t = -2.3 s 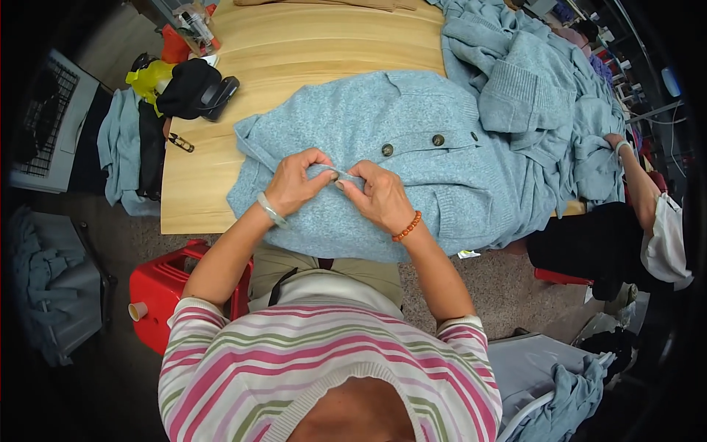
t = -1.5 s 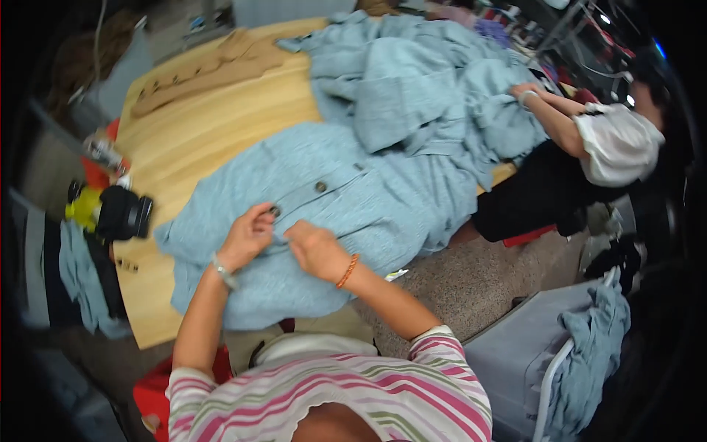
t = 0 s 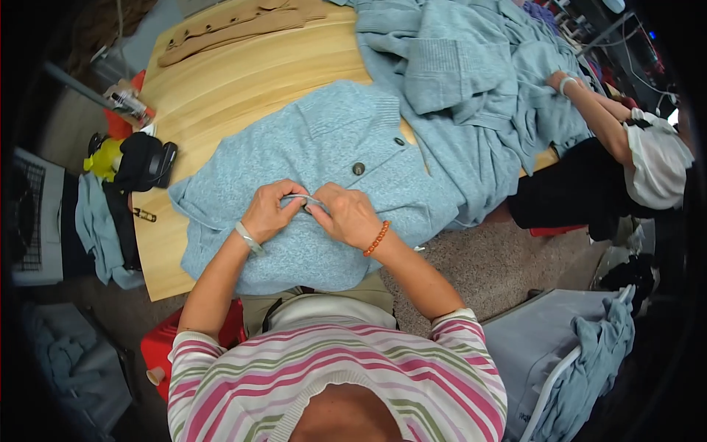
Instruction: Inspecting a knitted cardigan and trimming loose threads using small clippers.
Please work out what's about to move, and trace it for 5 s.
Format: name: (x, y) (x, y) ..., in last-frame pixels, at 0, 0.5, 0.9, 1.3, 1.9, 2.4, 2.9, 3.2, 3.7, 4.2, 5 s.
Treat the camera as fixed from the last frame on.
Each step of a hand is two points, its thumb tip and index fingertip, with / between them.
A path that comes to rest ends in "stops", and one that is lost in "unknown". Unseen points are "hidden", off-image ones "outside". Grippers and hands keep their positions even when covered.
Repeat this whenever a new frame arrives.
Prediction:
light blue knitted cardigan: (315, 188) (310, 182) (312, 184) (302, 178) (302, 186) (303, 192) (303, 185) (297, 187) (294, 193) (292, 191) (287, 231)
light blue knitted cardigan: (453, 61) (453, 61) (453, 61) (453, 61) (453, 61) (453, 61) (453, 61) (453, 61) (453, 61) (453, 61) (458, 20)
left hand: (300, 199)/(303, 195) (343, 174)/(344, 163) (343, 173)/(342, 176) (344, 195)/(344, 183) (340, 188)/(338, 186) (390, 161)/(390, 151) (401, 167)/(396, 168) (403, 168)/(397, 170) (389, 178)/(389, 176) (389, 178)/(390, 173) (333, 187)/(335, 177)
right hand: (319, 208)/(321, 201) (354, 196)/(354, 193) (350, 195)/(352, 185) (358, 196)/(355, 180) (352, 198)/(356, 190) (413, 193)/(413, 187) (408, 186)/(412, 177) (406, 186)/(411, 167) (407, 189)/(402, 174) (403, 190)/(405, 184) (345, 4)/(349, 10)

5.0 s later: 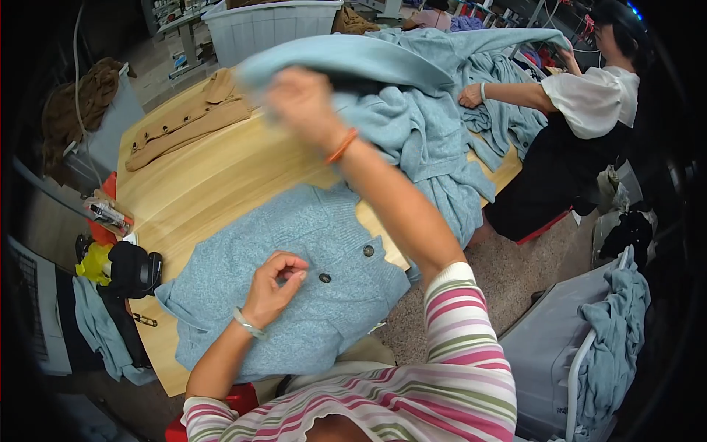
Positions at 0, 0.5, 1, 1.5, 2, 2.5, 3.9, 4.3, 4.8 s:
light blue knitted cardigan: (381, 88) (336, 215) (308, 212) (243, 195) (268, 164) (280, 223) (322, 206) (336, 203) (307, 220)
left hand: (307, 278)/(306, 268) (275, 295)/(260, 264) (146, 199)/(143, 177) unknown
right hand: (276, 106)/(280, 110) (362, 213)/(357, 179) (364, 231)/(362, 216) (318, 289)/(316, 225) (466, 109)/(439, 87) (385, 127)/(379, 129) (424, 156)/(416, 164) (440, 177)/(426, 176) (464, 148)/(448, 149)

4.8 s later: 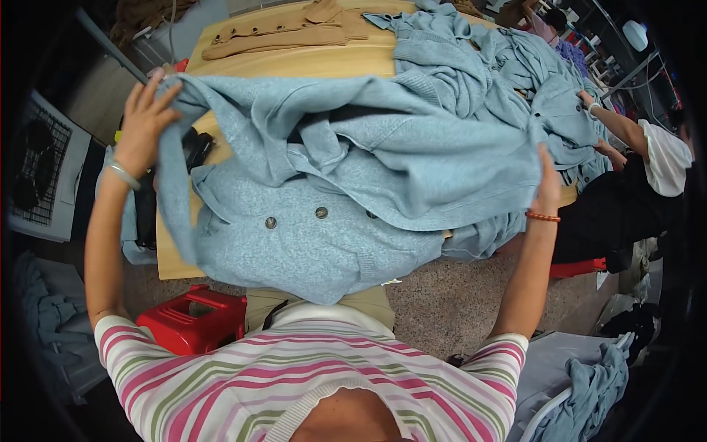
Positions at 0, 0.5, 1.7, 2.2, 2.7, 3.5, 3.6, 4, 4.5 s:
light blue knitted cardigan: (381, 144) (353, 145) (333, 163) (371, 187) (342, 177) (344, 186) (342, 191) (374, 196) (382, 202)
left hand: (162, 127)/(174, 117) (322, 190)/(332, 166) (189, 149)/(193, 125) (290, 177)/(296, 151) (188, 140)/(193, 132) (222, 178)/(218, 173) (217, 180)/(215, 172) (285, 252)/(290, 239) (328, 283)/(342, 271)
right hand: (541, 148)/(526, 143) (473, 167)/(490, 142) (519, 69)/(519, 71) (474, 152)/(478, 140) (464, 125)/(458, 106) (427, 133)/(416, 119) (435, 124)/(426, 113) (498, 189)/(501, 174) (495, 232)/(495, 238)

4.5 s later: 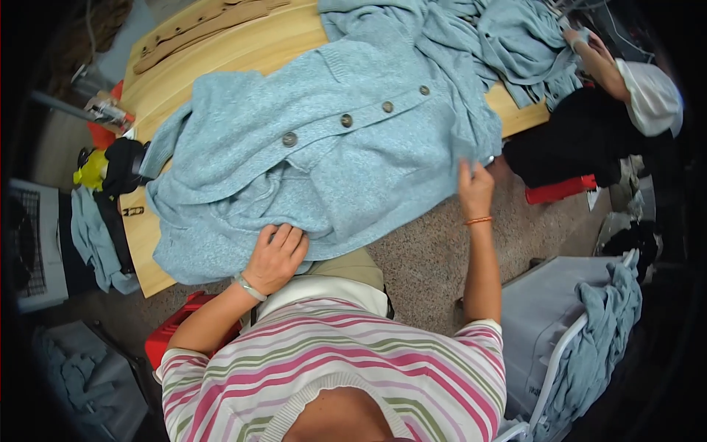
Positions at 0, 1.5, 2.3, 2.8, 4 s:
light blue knitted cardigan: (331, 155) (290, 155) (302, 137) (285, 135) (276, 141)
left hand: (297, 253)/(307, 237) (233, 242)/(231, 237) (290, 193)/(288, 184) (308, 158)/(303, 158) (302, 179)/(304, 174)
right hand: (464, 160)/(466, 168) (319, 182)/(312, 173) (314, 185)/(306, 177) (317, 178)/(316, 167) (325, 181)/(312, 167)

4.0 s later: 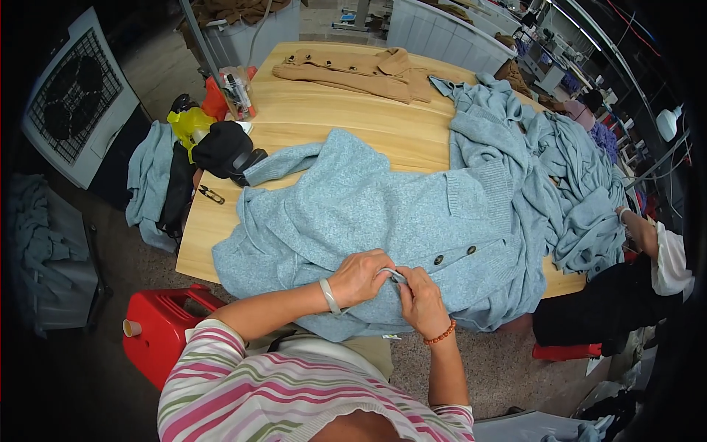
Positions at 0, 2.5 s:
light blue knitted cardigan: (381, 232) (407, 243)
left hand: (386, 273)/(389, 270) (422, 269)/(425, 267)
right hand: (403, 284)/(400, 269) (439, 283)/(436, 273)

